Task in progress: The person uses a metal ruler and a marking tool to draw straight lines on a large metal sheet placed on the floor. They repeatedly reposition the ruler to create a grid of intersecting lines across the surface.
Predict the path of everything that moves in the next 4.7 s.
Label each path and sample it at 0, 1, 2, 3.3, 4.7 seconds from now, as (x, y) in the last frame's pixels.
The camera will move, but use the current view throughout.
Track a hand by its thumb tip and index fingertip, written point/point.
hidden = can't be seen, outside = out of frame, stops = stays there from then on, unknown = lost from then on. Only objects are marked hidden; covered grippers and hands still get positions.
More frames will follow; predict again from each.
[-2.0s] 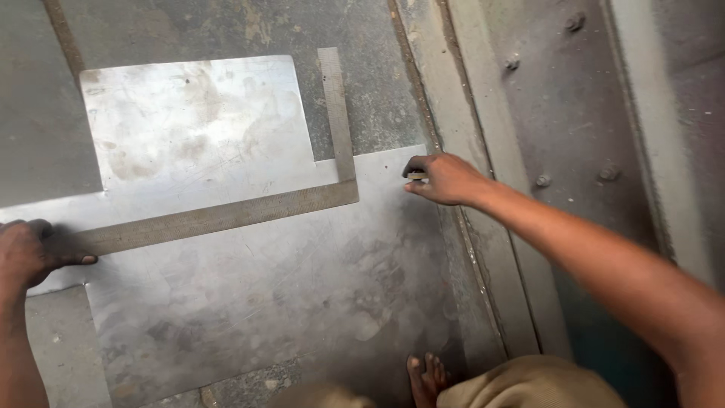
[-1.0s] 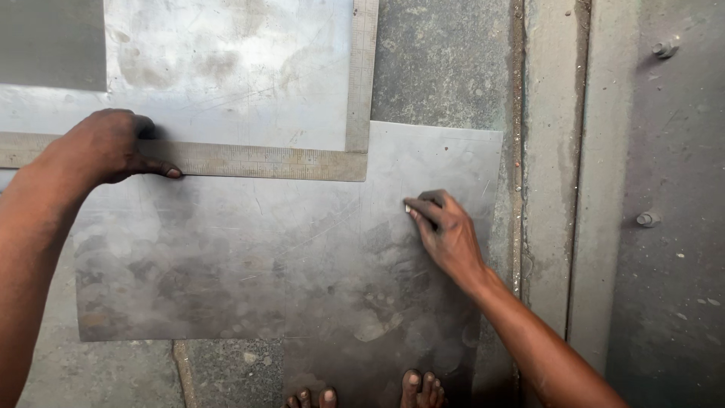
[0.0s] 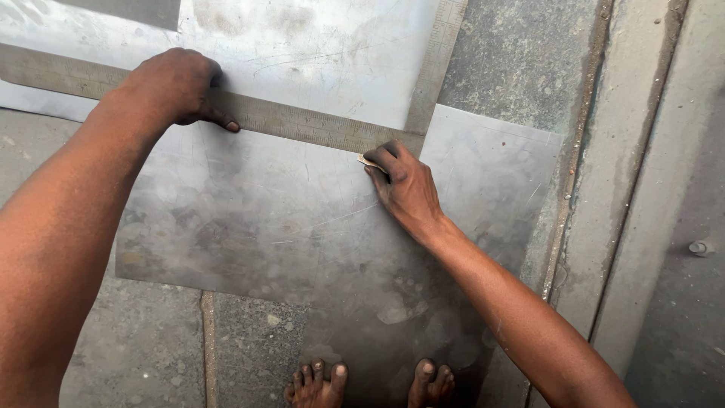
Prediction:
L-shaped metal ruler: (272, 119) (274, 119) (266, 120) (414, 253) (407, 251)
small yellow marking tool: (369, 162) (370, 164) (354, 161) (543, 320) (516, 313)
left hand: (233, 134)/(201, 99) (233, 134)/(200, 102) (231, 137)/(198, 105) (375, 261)/(363, 225) (378, 261)/(364, 224)
right hand: (368, 170)/(367, 161) (368, 169)/(369, 160) (355, 168)/(357, 161) (532, 314)/(542, 304) (510, 317)/(517, 307)

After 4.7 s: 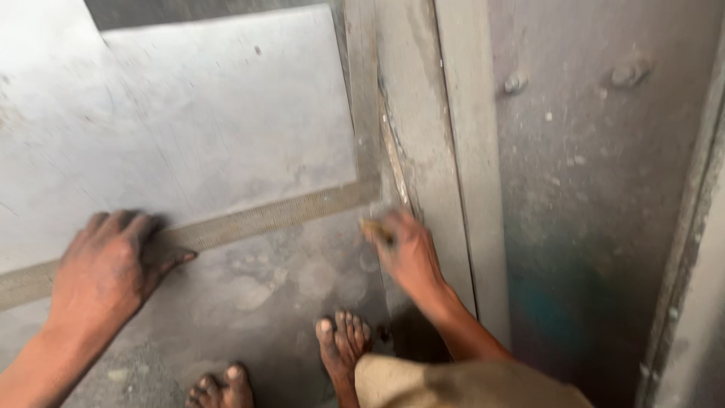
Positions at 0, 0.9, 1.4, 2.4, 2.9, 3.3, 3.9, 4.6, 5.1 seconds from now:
L-shaped metal ruler: (227, 229) (226, 226) (200, 241) (194, 246) (175, 252) (165, 253) (172, 260) (178, 252) (200, 243)
small yellow marking tool: (377, 231) (364, 238) (378, 216) (332, 242) (263, 249) (263, 247) (296, 281) (308, 262) (317, 248)
left hand: (187, 261)/(150, 226) (182, 261)/(144, 228) (101, 294)/(70, 260) (96, 299)/(62, 264) (97, 296)/(63, 255) (98, 297)/(65, 257) (99, 300)/(67, 259) (98, 297)/(64, 256) (95, 294)/(64, 261)
right hand: (373, 238)/(376, 226) (359, 247)/(355, 234) (372, 221)/(374, 209) (335, 248)/(332, 232) (271, 256)/(261, 241) (270, 254)/(262, 241) (309, 276)/(296, 266) (297, 306)/(292, 311) (321, 254)/(320, 246)

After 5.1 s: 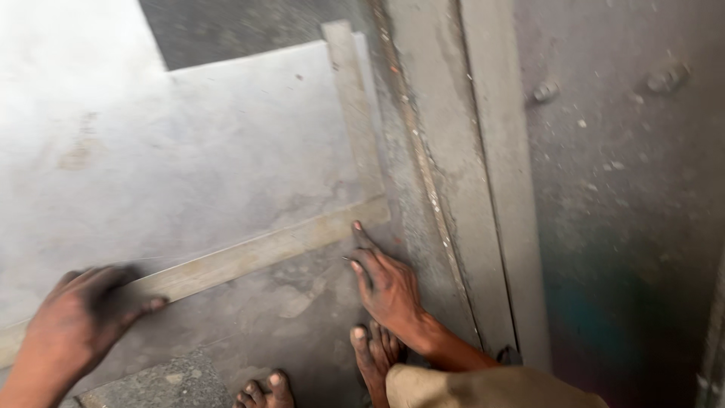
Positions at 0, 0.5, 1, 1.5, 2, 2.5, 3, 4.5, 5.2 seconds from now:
L-shaped metal ruler: (244, 257) (260, 264) (248, 269) (251, 264) (254, 265) (262, 260) (255, 265) (109, 282) (135, 292)
small yellow marking tool: (351, 260) (357, 266) (446, 158) (432, 138) (375, 64) (386, 79) (397, 95) hidden hidden
left hand: (154, 305)/(127, 276) (135, 307)/(171, 284) (164, 298)/(128, 300) (155, 292)/(133, 298) (170, 288)/(132, 297) (139, 292)/(161, 274) (170, 290)/(133, 301) (1, 295)/outside (20, 281)/outside
right hand: (355, 265)/(354, 258) (365, 272)/(363, 265) (449, 170)/(446, 153) (436, 154)/(438, 142) (379, 84)/(380, 42) (401, 217)/(397, 187) (399, 111)/(398, 66) (266, 258)/(263, 251) (262, 273)/(263, 261)

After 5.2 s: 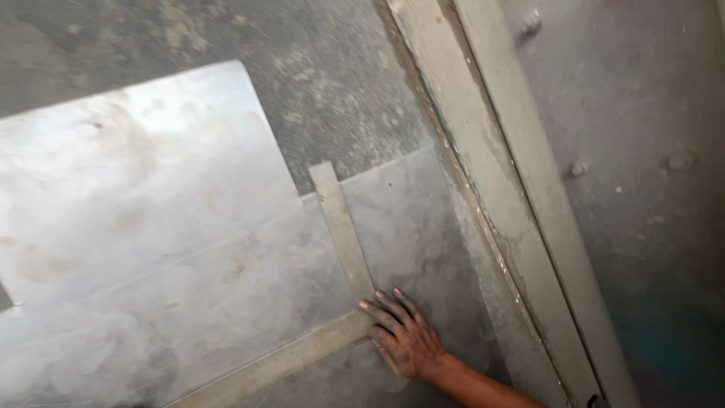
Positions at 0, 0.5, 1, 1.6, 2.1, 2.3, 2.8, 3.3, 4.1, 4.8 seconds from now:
L-shaped metal ruler: (266, 369) (278, 382) (272, 372) (279, 372) (272, 368) (271, 361) (274, 370) (274, 372) (257, 364) (265, 358)
small yellow marking tool: hidden (366, 367) (436, 333) (371, 200) (415, 325) (436, 317) (392, 208) (418, 320) (446, 345) (432, 364)
left hand: (161, 374)/(136, 376) outside (222, 407)/outside (224, 407)/outside (218, 402)/outside (217, 402)/outside (222, 405)/outside (221, 407)/outside outside outside/(170, 399)
right hand: (375, 337)/(375, 326) (381, 371)/(380, 368) (441, 349)/(438, 334) (379, 212)/(370, 184) (419, 332)/(407, 302) (439, 329)/(437, 303) (396, 223)/(392, 194) (418, 323)/(407, 302) (455, 355)/(450, 338) (427, 370)/(428, 357)

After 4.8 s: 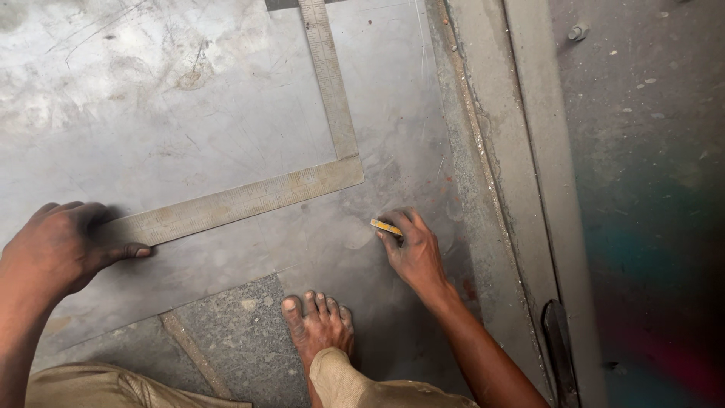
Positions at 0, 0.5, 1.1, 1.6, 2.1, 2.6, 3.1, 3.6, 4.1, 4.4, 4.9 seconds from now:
L-shaped metal ruler: (215, 210) (211, 213) (211, 212) (208, 213) (209, 217) (215, 213) (184, 226) (201, 217) (186, 225) (188, 231) (189, 224)
small yellow marking tool: (386, 228) (352, 201) (342, 195) (346, 202) (335, 200) (330, 212) (308, 208) (95, 287) (91, 282) stops
left hand: (148, 257)/(107, 225) (149, 257)/(103, 220) (152, 259)/(108, 221) (151, 257)/(111, 217) (153, 263)/(113, 221) (147, 261)/(108, 222) (19, 303)/outside (7, 308)/outside (7, 311)/outside (12, 310)/outside (12, 308)/outside
right hand: (381, 234)/(383, 220) (344, 206)/(344, 192) (355, 206)/(353, 204) (338, 206)/(338, 194) (346, 210)/(343, 208) (335, 217)/(345, 182) (303, 217)/(305, 201) (100, 292)/(94, 284) (90, 287)/(88, 279) (163, 324)/(156, 339) (83, 294)/(78, 283)

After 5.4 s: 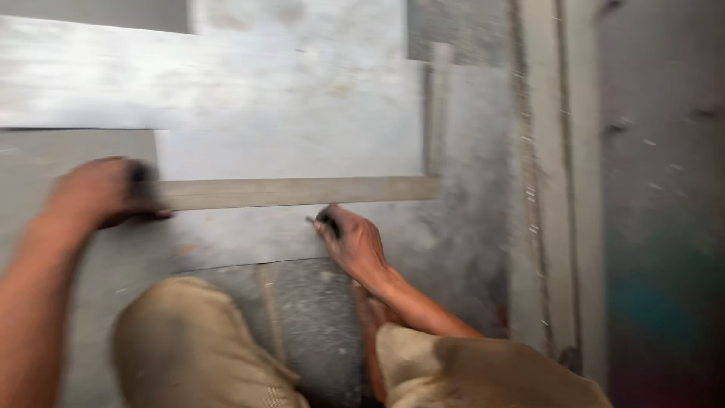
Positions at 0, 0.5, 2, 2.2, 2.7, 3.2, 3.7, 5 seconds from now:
L-shaped metal ruler: (300, 192) (291, 198) (285, 201) (285, 201) (280, 200) (277, 193) (293, 200) (281, 203)
small yellow marking tool: (314, 221) (382, 224) (383, 210) (377, 209) (385, 213) (369, 202) (395, 213) (386, 225)
left hand: (164, 221)/(134, 199) (190, 222)/(158, 201) (210, 222)/(170, 190) (210, 221)/(170, 188) (213, 220)/(177, 188) (211, 214)/(176, 186) (218, 206)/(180, 202) (528, 257)/(504, 218)
right hand: (318, 234)/(325, 227) (385, 226)/(388, 215) (383, 217)/(381, 207) (382, 214)/(380, 208) (382, 222)/(380, 212) (380, 217)/(377, 214) (400, 219)/(413, 188) (391, 232)/(399, 200)

